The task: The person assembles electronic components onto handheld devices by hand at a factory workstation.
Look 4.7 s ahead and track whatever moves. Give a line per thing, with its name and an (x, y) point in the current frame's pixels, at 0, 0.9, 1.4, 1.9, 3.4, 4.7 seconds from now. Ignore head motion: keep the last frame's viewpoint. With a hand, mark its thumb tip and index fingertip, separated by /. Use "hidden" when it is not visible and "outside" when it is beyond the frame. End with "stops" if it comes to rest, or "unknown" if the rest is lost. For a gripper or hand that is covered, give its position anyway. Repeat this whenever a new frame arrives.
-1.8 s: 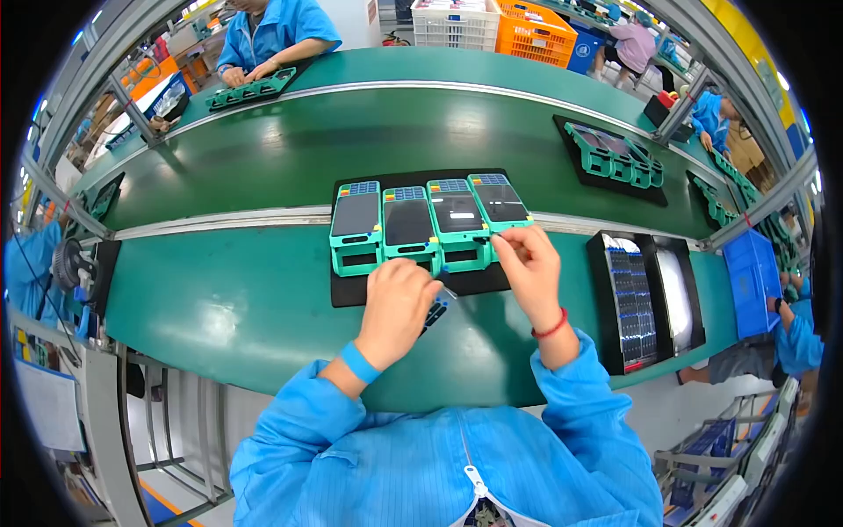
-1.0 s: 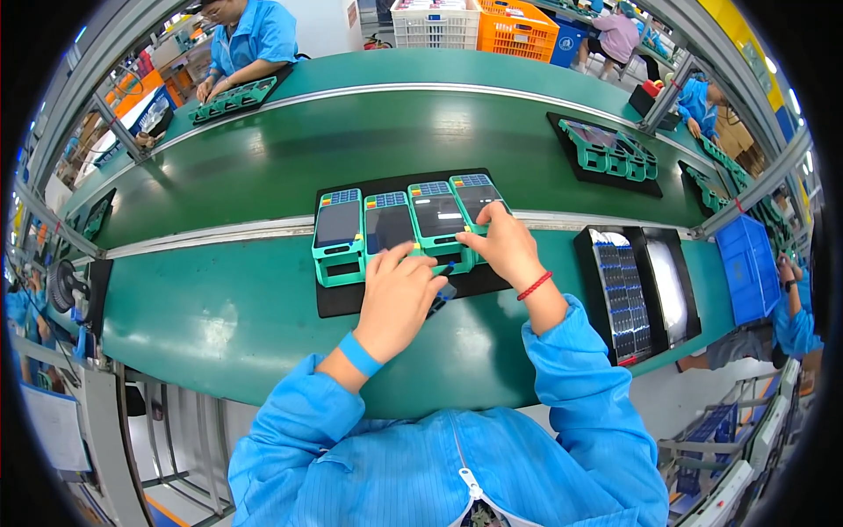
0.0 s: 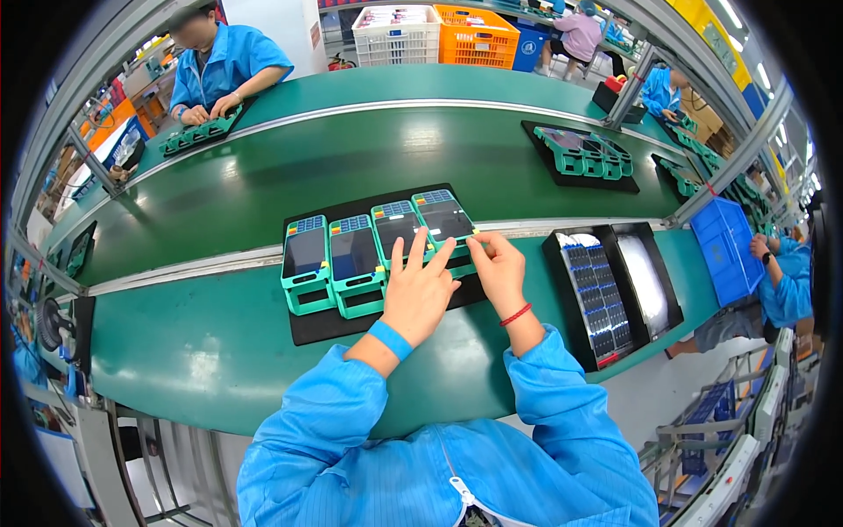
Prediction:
clear sheet of black stickers: (377, 325) (324, 324) (342, 313) (384, 332) (377, 338) (377, 339)
black tray for green terminals: (382, 263) (385, 252) (455, 152) stops
left hand: (455, 286)/(440, 284) (286, 292)/(309, 299) (312, 281)/(337, 284) (372, 304)/(376, 308) (371, 305)/(371, 311) (371, 309)/(365, 316)
right hand: (473, 239)/(478, 238) (395, 293)/(387, 318) (366, 227)/(357, 235) (382, 303)/(385, 303) (376, 301)/(394, 311) unknown

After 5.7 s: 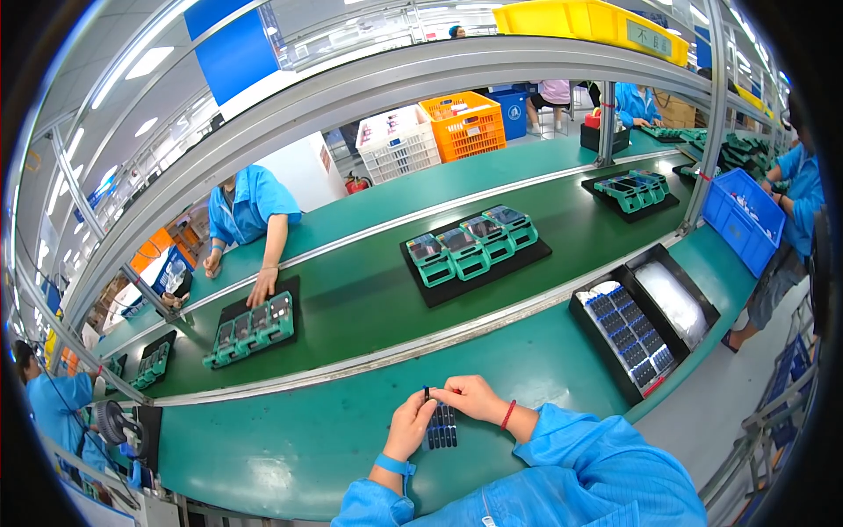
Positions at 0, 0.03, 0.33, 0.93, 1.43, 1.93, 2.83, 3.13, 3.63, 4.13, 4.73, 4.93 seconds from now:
clear sheet of black stickers: (441, 426) (441, 426) (443, 424) (349, 425) (337, 417) (309, 430) hidden hidden (313, 374) (307, 422) (352, 455) (339, 458)
black tray for green terminals: (256, 320) (256, 320) (256, 320) (256, 320) (256, 320) (319, 361) (386, 361) stops
green handheld terminal: (224, 343) (224, 343) (224, 343) (224, 343) (224, 343) (266, 384) (322, 393) (321, 394) (326, 365) (337, 376) stops
green handheld terminal: (241, 335) (241, 335) (241, 335) (241, 335) (241, 335) (294, 382) (359, 388) (359, 388) (292, 357) (307, 376) stops
green handheld terminal: (261, 327) (261, 327) (261, 327) (261, 327) (261, 327) (325, 374) (389, 379) (389, 376) (420, 312) (416, 336) stops
green handheld terminal: (281, 318) (281, 318) (281, 318) (281, 318) (281, 318) (357, 365) (413, 365) (413, 363) (379, 346) (361, 359) stops
left hand: (433, 401)/(434, 400) (432, 402)/(434, 400) (435, 400)/(435, 397) (334, 404)/(342, 407) (315, 404)/(325, 396) (302, 424)/(301, 421) (362, 440)/(362, 436) (354, 439)/(361, 433) (281, 372)/(290, 364) (292, 405)/(301, 406) (345, 441)/(343, 439) (335, 438)/(328, 442)
right hand: (434, 393)/(452, 400) (433, 394)/(452, 400) (439, 391)/(456, 399) (340, 337)/(343, 347) (292, 327)/(303, 334) (383, 359)/(387, 364) (433, 415)/(417, 379) (428, 407)/(418, 384) (432, 305)/(420, 316) (444, 399)/(445, 330) (359, 426)/(358, 412) (340, 416)/(342, 411)

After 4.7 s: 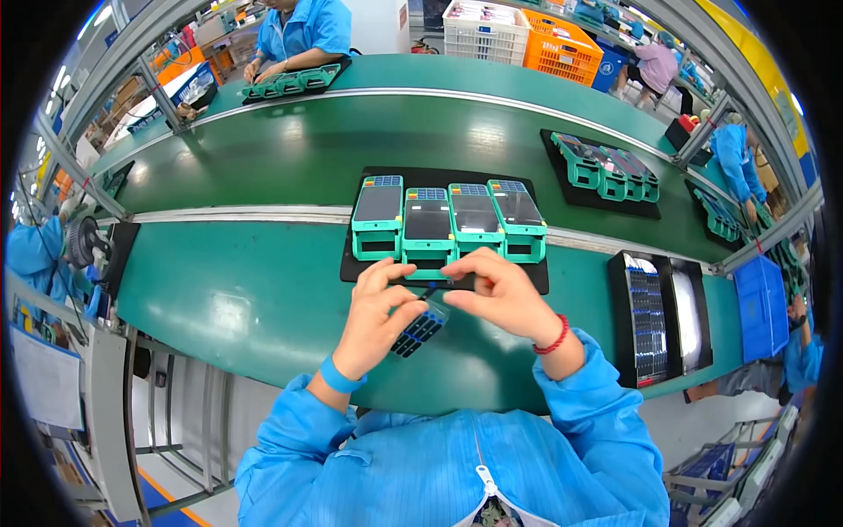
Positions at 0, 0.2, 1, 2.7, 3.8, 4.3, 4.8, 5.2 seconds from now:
clear sheet of black stickers: (419, 329) (396, 329) hidden (440, 310) hidden (409, 264) (433, 278) (437, 272)
left hand: (416, 309)/(413, 306) (400, 301)/(386, 304) (376, 265)/(361, 270) (430, 309)/(417, 311) (414, 271)/(401, 269) (404, 259)/(399, 263) (436, 267)/(427, 268) (440, 269)/(430, 268)
right hand: (454, 297)/(455, 279) (432, 277)/(436, 271) (397, 218)/(402, 201) (461, 259)/(464, 254) (441, 225)/(445, 215) (434, 229)/(442, 219) (478, 225)/(483, 227) (475, 221)/(487, 215)

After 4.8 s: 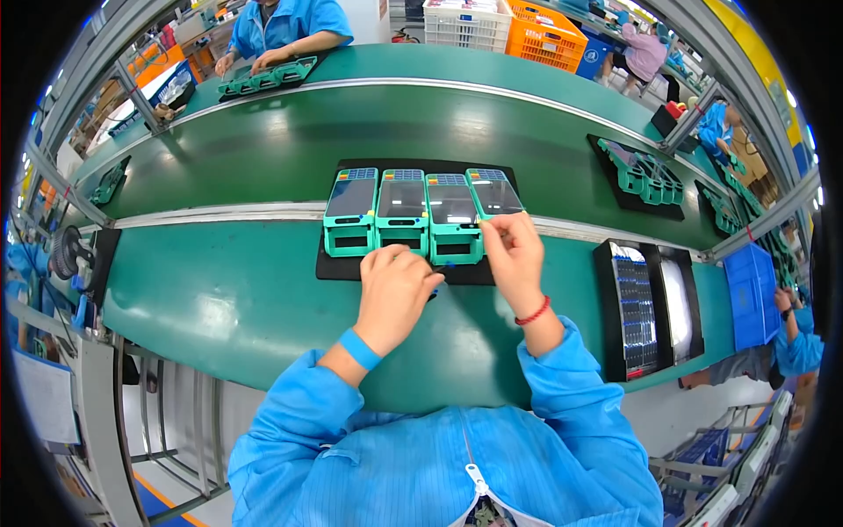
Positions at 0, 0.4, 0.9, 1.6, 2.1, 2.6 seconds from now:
clear sheet of black stickers: (433, 289) (438, 282) (445, 274) hidden hidden (363, 314)
left hand: (436, 277)/(426, 277) (439, 276)/(428, 275) (440, 261)/(432, 263) (493, 260)/(480, 259) (492, 260)/(481, 257) (340, 278)/(354, 269)
right hand: (481, 229)/(487, 231) (476, 222)/(489, 215) (469, 246)/(474, 238) (511, 217)/(513, 218) (512, 218)/(529, 214) (420, 257)/(418, 268)

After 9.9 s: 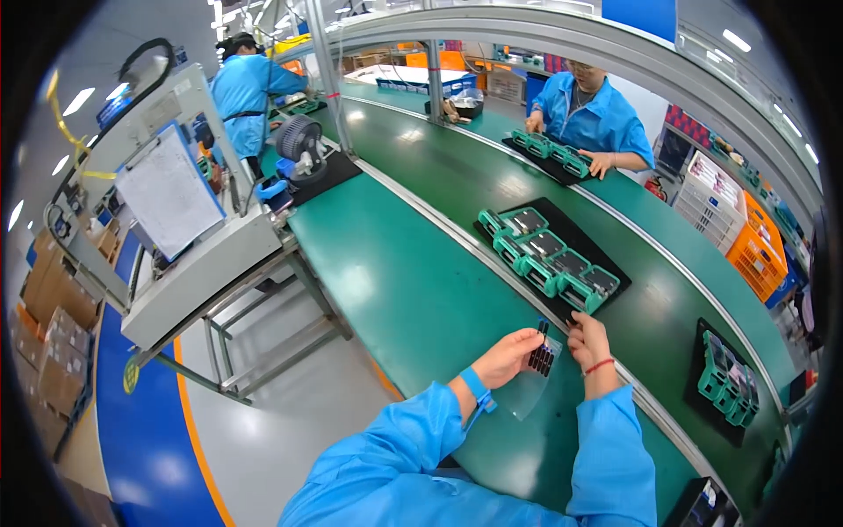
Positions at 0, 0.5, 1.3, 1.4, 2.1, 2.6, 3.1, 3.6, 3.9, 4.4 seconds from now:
clear sheet of black stickers: (536, 369) (547, 501) (520, 463) (521, 460) (556, 427) (564, 413) (571, 399) (577, 386) (534, 400) (563, 416)
black tray for green terminals: (553, 261) (597, 399) (601, 405) stops
green handheld terminal: (512, 225) (561, 370) (572, 380) (572, 380) (592, 372) (598, 381) (607, 380) (615, 392) (627, 407) (627, 407)
green handheld terminal: (533, 249) (587, 409) (604, 398) (604, 398) (604, 398) (610, 404) (617, 401) (589, 347) (583, 363) (596, 375)
green handheld terminal: (560, 269) (619, 430) (632, 426) (632, 426) (632, 426) (635, 426) (640, 426) (674, 434) (666, 439) (663, 442)
green handheld terminal: (590, 287) (651, 446) (657, 459) (658, 460) (666, 449) (665, 447) (666, 447) (640, 427) (634, 429) (634, 429)
left hand: (540, 336)/(545, 341) (568, 503)/(571, 495) (541, 470)/(540, 464) (540, 463)/(539, 457) (554, 423)/(557, 419) (564, 450)/(568, 445) (576, 421)/(582, 417) (571, 361)/(578, 356) (536, 386)/(533, 387) (563, 408)/(561, 404)
right hand: (575, 311)/(580, 320) (636, 481)/(635, 484) (613, 496)/(661, 467) (614, 494)/(660, 468) (614, 474)/(644, 450) (618, 472)/(638, 454) (630, 462)/(646, 449) (672, 450)/(655, 445) (632, 492)/(666, 475) (626, 479)/(675, 457)

